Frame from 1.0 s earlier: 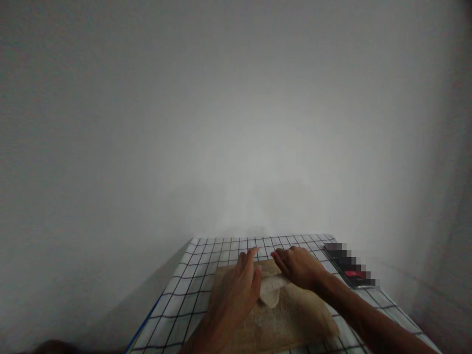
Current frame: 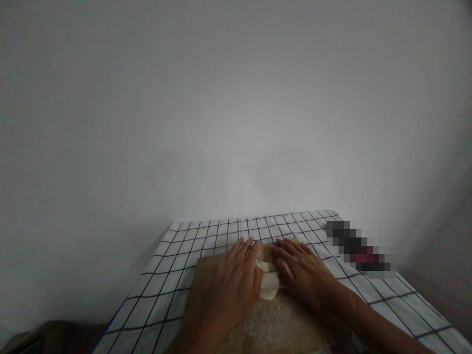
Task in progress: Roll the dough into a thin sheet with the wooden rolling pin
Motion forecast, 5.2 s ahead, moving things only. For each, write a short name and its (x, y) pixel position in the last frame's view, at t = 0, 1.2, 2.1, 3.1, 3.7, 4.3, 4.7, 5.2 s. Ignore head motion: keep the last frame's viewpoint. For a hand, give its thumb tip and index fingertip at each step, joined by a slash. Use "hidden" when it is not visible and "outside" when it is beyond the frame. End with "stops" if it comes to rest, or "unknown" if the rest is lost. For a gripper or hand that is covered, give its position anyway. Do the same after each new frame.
wooden rolling pin: (269, 281) (270, 269) (274, 288) (274, 294) (269, 270) (276, 297) (278, 286) (274, 267)
left hand: (255, 270)/(261, 248) (254, 259)/(255, 241) (261, 283)/(266, 253) (260, 293)/(264, 257) (253, 269)/(260, 253) (258, 299)/(269, 263) (265, 287)/(270, 255) (257, 266)/(267, 251)
right hand: (281, 262)/(272, 252) (269, 245)/(262, 240) (286, 270)/(275, 251) (287, 276)/(277, 255) (268, 242)/(261, 230) (289, 278)/(280, 254) (283, 262)/(276, 245) (270, 242)/(265, 229)

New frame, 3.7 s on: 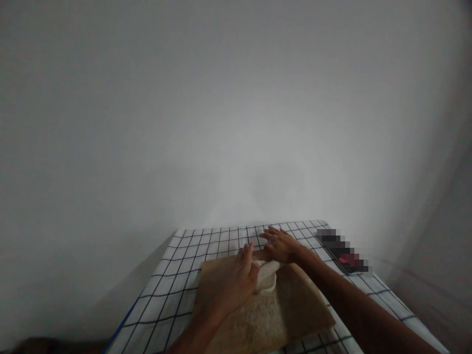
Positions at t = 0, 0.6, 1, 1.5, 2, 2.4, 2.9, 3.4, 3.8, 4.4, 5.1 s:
wooden rolling pin: (267, 270) (273, 291) (275, 283) (271, 268) (275, 292) (273, 274) (265, 274) (267, 294) (263, 273) (269, 297) (270, 286)
left hand: (253, 269)/(259, 255) (258, 292)/(268, 261) (264, 282)/(268, 255) (257, 266)/(265, 254) (264, 293)/(274, 273) (263, 266)/(265, 246) (254, 257)/(258, 243) (258, 283)/(265, 265) (251, 258)/(260, 246) (264, 292)/(264, 264) (265, 272)/(260, 248)
right hand: (266, 246)/(260, 236) (284, 276)/(277, 256) (279, 263)/(273, 249) (268, 247)/(263, 235) (284, 275)/(276, 257) (271, 251)/(267, 240) (273, 248)/(269, 239) (282, 279)/(277, 259) (276, 244)/(272, 234) (283, 284)/(275, 261) (277, 263)/(273, 247)

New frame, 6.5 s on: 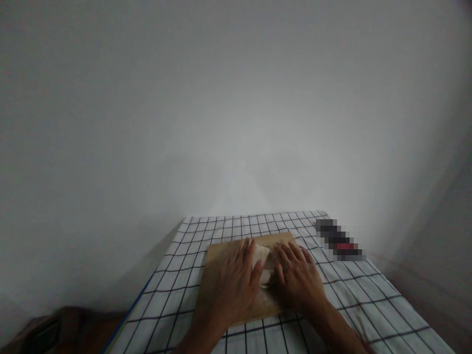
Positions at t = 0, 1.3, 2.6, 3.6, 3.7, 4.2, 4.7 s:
wooden rolling pin: (265, 276) (265, 272) (265, 263) (263, 249) (263, 250) (267, 278) (262, 256)
left hand: (259, 271)/(259, 252) (262, 264)/(259, 242) (259, 255)/(253, 234) (259, 253)/(251, 234) (261, 254)/(252, 235) (262, 281)/(262, 262) (249, 246)/(249, 233)
right hand: (277, 264)/(274, 249) (277, 256)/(273, 240) (268, 241)/(265, 229) (268, 237)/(264, 228) (270, 238)/(267, 226) (281, 266)/(276, 247) (256, 229)/(253, 223)

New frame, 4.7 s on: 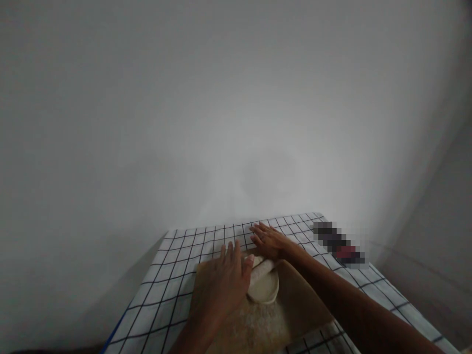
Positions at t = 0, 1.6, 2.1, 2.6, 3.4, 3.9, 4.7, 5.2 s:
wooden rolling pin: (262, 270) (260, 271) (269, 287) (270, 314) (287, 210) (282, 215) (251, 260) (262, 284)
piece of pale dough: (263, 281) (262, 282) (267, 282) (262, 289) (262, 292) (242, 279) (250, 285) (255, 284)
left hand: (248, 262)/(246, 245) (247, 261)/(243, 246) (262, 282)/(252, 252) (262, 323)/(254, 280) (265, 274)/(268, 257) (227, 275)/(236, 267) (223, 252)/(229, 245) (242, 267)/(248, 243)
right hand: (253, 240)/(249, 231) (255, 240)/(253, 231) (277, 262)/(268, 248) (289, 308)/(281, 277) (295, 225)/(288, 232) (292, 238)/(290, 248) (276, 259)/(278, 269) (284, 266)/(273, 257)

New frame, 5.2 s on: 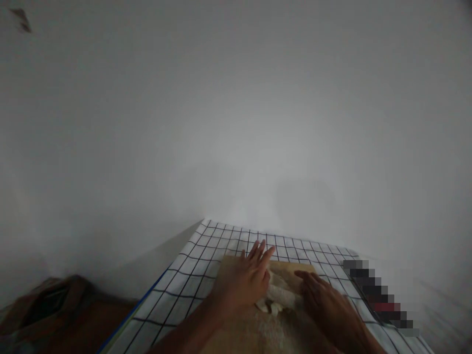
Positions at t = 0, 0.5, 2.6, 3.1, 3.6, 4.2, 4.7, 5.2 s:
wooden rolling pin: (280, 296) (282, 297) (276, 311) (267, 332) (307, 252) (291, 304) (287, 294) (283, 284)
piece of pale dough: (273, 293) (274, 299) (281, 299) (272, 299) (270, 298) (270, 298) (270, 298) (279, 303)
left hand: (264, 271)/(273, 251) (276, 275)/(281, 259) (274, 284)/(281, 260) (255, 310)/(270, 278) (245, 270)/(251, 271) (243, 244)/(250, 241) (246, 249)/(253, 244) (271, 268)/(273, 252)
right hand: (306, 286)/(295, 275) (302, 291)/(288, 278) (299, 337)/(289, 303) unknown

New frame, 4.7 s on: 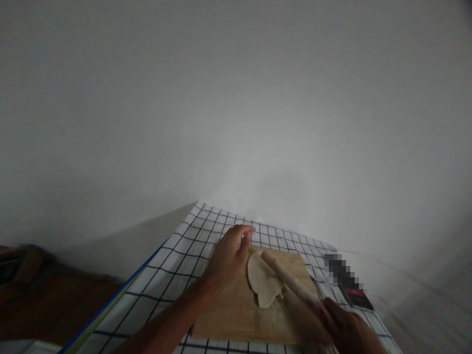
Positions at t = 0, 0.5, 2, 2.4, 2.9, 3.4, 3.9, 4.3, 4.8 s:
wooden rolling pin: (281, 278) (278, 270) (286, 290) (275, 273) (280, 280) (283, 293) (281, 288) (276, 275) (284, 294)
piece of pale dough: (264, 279) (270, 285) (278, 285) (268, 291) (269, 295) (273, 283) (271, 283) (261, 288) (272, 285)
left hand: (251, 235)/(256, 231) (268, 255)/(271, 240) (272, 272)/(279, 250) (267, 251)/(264, 237) (267, 260)/(270, 241) (271, 276)/(279, 252) (270, 273)/(277, 253) (268, 259)/(272, 244) (273, 286)/(281, 265)

